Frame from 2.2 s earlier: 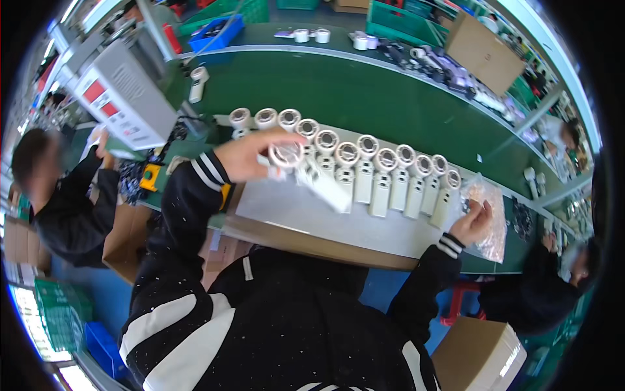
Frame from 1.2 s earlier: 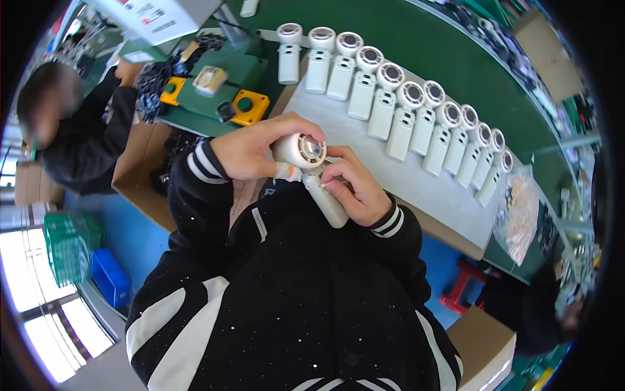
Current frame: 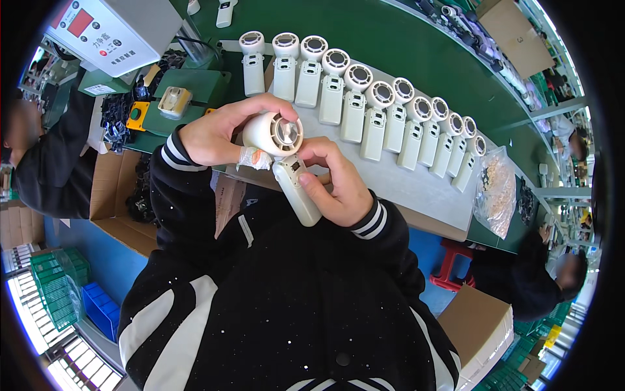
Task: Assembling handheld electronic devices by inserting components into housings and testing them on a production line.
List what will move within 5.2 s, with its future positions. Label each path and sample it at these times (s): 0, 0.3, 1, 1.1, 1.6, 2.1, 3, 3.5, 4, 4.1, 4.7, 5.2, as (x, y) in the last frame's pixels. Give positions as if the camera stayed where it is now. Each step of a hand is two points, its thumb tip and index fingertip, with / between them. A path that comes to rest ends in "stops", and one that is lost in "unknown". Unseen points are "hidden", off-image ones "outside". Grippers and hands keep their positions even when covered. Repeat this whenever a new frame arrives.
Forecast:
white handheld fan: (286, 166) (293, 160) (301, 145) (298, 152) (290, 146) (303, 138) (306, 138) (302, 140) (326, 136) (335, 133) (343, 107) (407, 36)
small black cover panel: hidden hidden hidden (197, 150) (242, 136) (274, 128) (304, 143) (305, 141) (331, 145) (333, 143) (349, 126) (410, 34)
left hand: (264, 163)/(293, 122) (255, 143)/(268, 101) (197, 149)/(199, 132) (195, 154)/(197, 140) (241, 151)/(237, 131) (270, 142)/(269, 122) (291, 153)/(295, 141) (295, 149)/(302, 129) (319, 155)/(327, 130) (327, 159)/(336, 132) (325, 106)/(330, 79) (167, 157)/(169, 128)
right hand: (307, 180)/(299, 161) (299, 174)/(288, 152) (300, 166)/(300, 143) (300, 169)/(301, 145) (287, 168)/(296, 141) (294, 157)/(315, 129) (301, 158)/(312, 135) (310, 155)/(316, 135) (339, 156)/(341, 135) (347, 156)/(348, 137) (352, 160)/(371, 131) (432, 55)/(428, 70)

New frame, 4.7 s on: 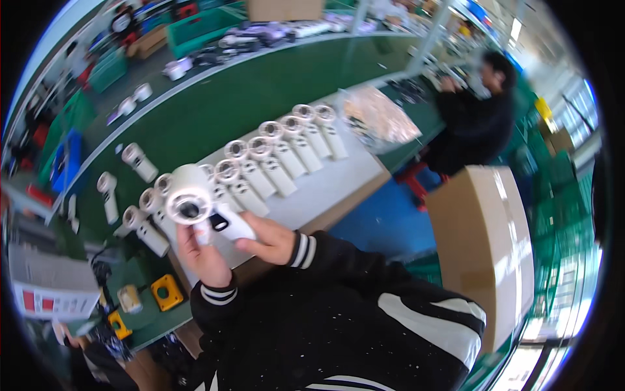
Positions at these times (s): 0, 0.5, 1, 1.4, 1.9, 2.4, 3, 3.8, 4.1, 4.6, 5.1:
white handheld fan: (210, 210) (183, 123) (232, 114) stops
small black cover panel: (219, 222) (207, 103) hidden hidden hidden hidden hidden hidden hidden hidden hidden
handful of black plastic covers: hidden hidden hidden hidden hidden hidden hidden (154, 381) (158, 378) (181, 252) (184, 243)
left hand: (196, 226)/(183, 207) (155, 335)/(140, 318) (156, 356)/(156, 357) (186, 329)/(167, 337) (195, 329)/(174, 330) (194, 332)/(179, 331) (191, 337)/(178, 332) (149, 364)/(149, 373) (144, 378)/(148, 375) (195, 252)/(170, 245) (199, 245)/(167, 240)
right hand: (241, 238)/(233, 210) (231, 101)/(239, 113) (192, 111)/(187, 107) (175, 295)/(172, 302) (205, 347)/(213, 352) (219, 343)/(223, 348) (212, 345)/(213, 350) (217, 340)/(214, 343) (222, 315)/(216, 319) (242, 249)/(228, 252) (238, 246)/(227, 246)

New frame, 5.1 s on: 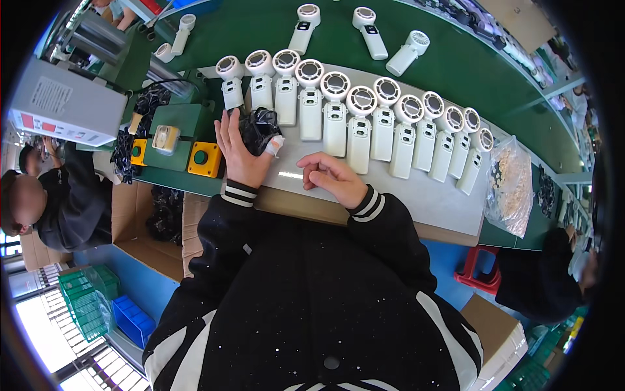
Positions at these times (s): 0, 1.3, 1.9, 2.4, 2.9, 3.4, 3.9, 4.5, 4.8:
handful of black plastic covers: hidden hidden hidden hidden hidden hidden (214, 206) (171, 209) (140, 211)
left hand: (273, 142)/(246, 115) (205, 199)/(187, 196) (201, 212)/(188, 205) (207, 211)/(193, 206) (212, 221)/(198, 208) (213, 225)/(200, 206) (214, 221)/(204, 207) (181, 214)/(169, 208) (151, 212)/(137, 206)
right hand: (310, 177)/(299, 167) (330, 169)/(325, 168) (325, 166)/(320, 165) (318, 168)/(314, 167) (317, 170)/(313, 167) (316, 171)/(312, 168) (316, 171)/(312, 167) (315, 176)/(309, 170) (311, 174)/(305, 169)

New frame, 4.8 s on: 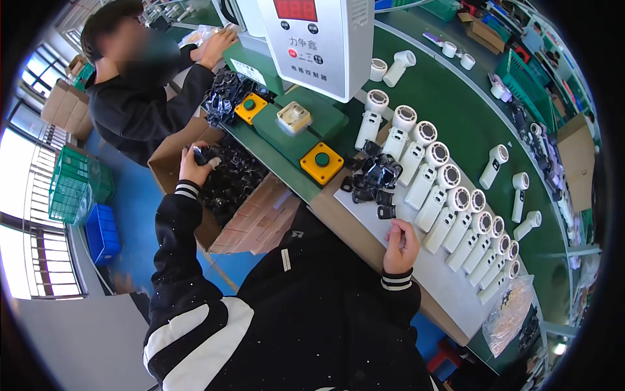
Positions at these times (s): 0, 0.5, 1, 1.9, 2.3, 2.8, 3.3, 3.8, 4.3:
handful of black plastic covers: (204, 155) (281, 147) (352, 138) (357, 144) stops
left hand: (214, 164)/(205, 149) (284, 163)/(284, 135) (357, 159)/(364, 131) (203, 163)/(201, 164) (244, 182)/(232, 175) (265, 189)/(252, 180) (274, 189)/(262, 174) (269, 203)/(268, 183) (277, 197)/(280, 189)
right hand: (394, 230)/(391, 223) (392, 230)/(388, 223) (389, 231)/(388, 225) (393, 230)/(390, 224) (400, 227)/(398, 222) (409, 226)/(405, 221) (411, 227)/(407, 221) (411, 225)/(407, 219) (399, 235)/(396, 227)

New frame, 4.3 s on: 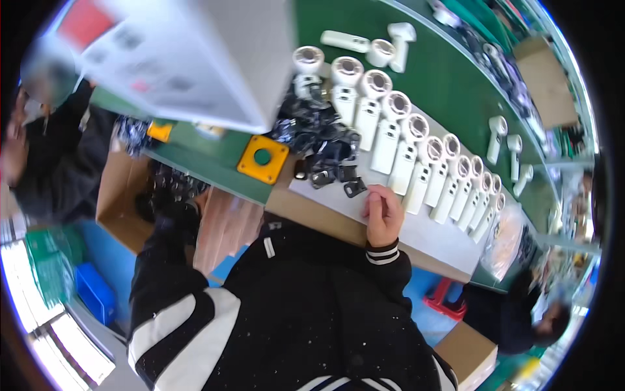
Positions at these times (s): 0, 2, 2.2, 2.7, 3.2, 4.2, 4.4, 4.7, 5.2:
handful of black plastic covers: hidden (178, 179) (149, 179) (139, 184) (136, 186) (156, 185) (160, 185) (157, 182) (308, 118)
left hand: (232, 188)/(231, 178) (198, 174)/(191, 159) (156, 188)/(144, 179) (145, 189)/(137, 179) (139, 183)/(132, 170) (120, 201)/(149, 168) (155, 185)/(160, 175) (155, 178)/(159, 163) (297, 102)/(298, 74)

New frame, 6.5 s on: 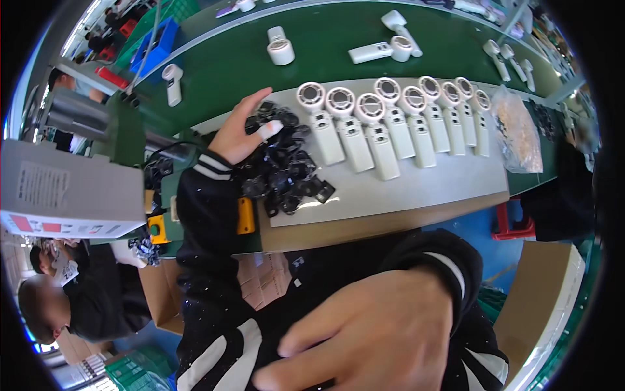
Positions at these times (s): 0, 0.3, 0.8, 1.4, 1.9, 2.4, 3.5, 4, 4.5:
handful of black plastic covers: (273, 130) (278, 131) (288, 128) (288, 128) (288, 128) (288, 128) (288, 128) hidden hidden
white handheld fan: (382, 50) (382, 50) (382, 50) (390, 51) (343, 38) (346, 134) (368, 133) (374, 142) (358, 145)
small black cover panel: hidden hidden hidden hidden hidden hidden hidden (271, 128) (310, 137)
left hand: (272, 126)/(266, 93) (267, 126)/(263, 99) (302, 95)/(309, 68) (377, 61)/(380, 45) (357, 69)/(344, 43) (357, 175)/(337, 134) (314, 136)/(309, 106) (268, 133)/(267, 124) (317, 146)/(315, 128)
right hand: outside outside (519, 130)/(514, 132) (485, 122)/(486, 125) (522, 136)/(522, 134) (398, 134)/(391, 135) (370, 145)/(367, 121) (374, 161)/(376, 128) (354, 168)/(355, 132)

